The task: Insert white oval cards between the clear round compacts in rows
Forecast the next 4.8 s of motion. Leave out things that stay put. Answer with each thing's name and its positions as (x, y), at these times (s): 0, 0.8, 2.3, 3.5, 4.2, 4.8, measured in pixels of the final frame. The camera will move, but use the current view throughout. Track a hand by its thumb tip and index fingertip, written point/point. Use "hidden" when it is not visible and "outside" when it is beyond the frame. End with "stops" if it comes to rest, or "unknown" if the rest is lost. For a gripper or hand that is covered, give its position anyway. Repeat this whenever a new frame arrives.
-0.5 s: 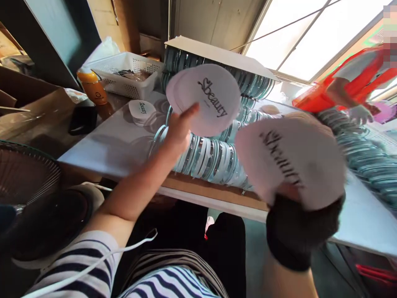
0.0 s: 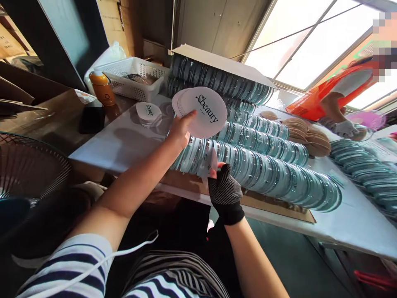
fanned stack of white oval cards: (201, 112) (195, 104) (171, 95) (174, 120) (183, 120) (169, 125)
white oval card: (213, 161) (203, 165) hidden hidden hidden hidden
left hand: (199, 109)/(194, 102) (187, 102)/(190, 97) (167, 96)/(166, 90) (164, 124)/(164, 117) (175, 126)/(169, 114) (177, 125)/(174, 122)
right hand: (213, 168)/(216, 165) (208, 166)/(206, 169) (198, 161)/(201, 159) (191, 167)/(191, 158) (228, 137)/(239, 121) (197, 147)/(198, 135)

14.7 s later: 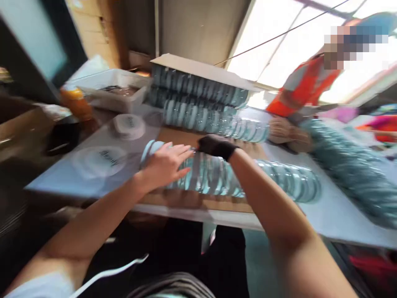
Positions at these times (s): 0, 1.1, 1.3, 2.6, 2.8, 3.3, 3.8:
left hand: (186, 169)/(192, 154) (195, 171)/(199, 154) (205, 175)/(206, 155) (224, 185)/(228, 161) (225, 185)/(228, 161) (223, 185)/(227, 163) (211, 185)/(218, 162)
right hand: (197, 148)/(198, 149) (207, 176)/(207, 176) (211, 151)/(210, 152) unknown

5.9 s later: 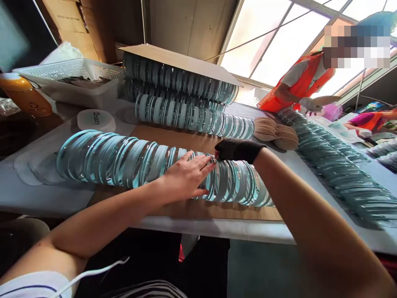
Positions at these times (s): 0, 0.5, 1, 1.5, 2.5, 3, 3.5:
left hand: (208, 191)/(214, 165) (207, 189)/(214, 163) (208, 186)/(215, 164) (229, 194)/(234, 168) (227, 193)/(234, 168) (228, 194)/(233, 168) (250, 199)/(255, 171)
right hand: (220, 155)/(217, 158) (221, 156)/(221, 155) (215, 212)/(214, 210) (237, 158)/(233, 158) (237, 160)/(235, 160) (234, 210)/(231, 209) (260, 169)/(258, 170)

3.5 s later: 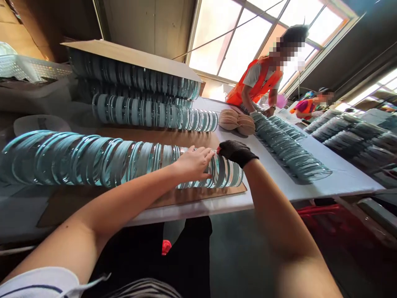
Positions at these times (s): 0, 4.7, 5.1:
small stack of white oval cards: hidden (114, 201) (125, 198)
left hand: (212, 177)/(215, 153) (104, 210)/(70, 183) (117, 196)/(113, 186)
right hand: (220, 152)/(220, 153) (139, 202)/(131, 193) (133, 206)/(133, 183)

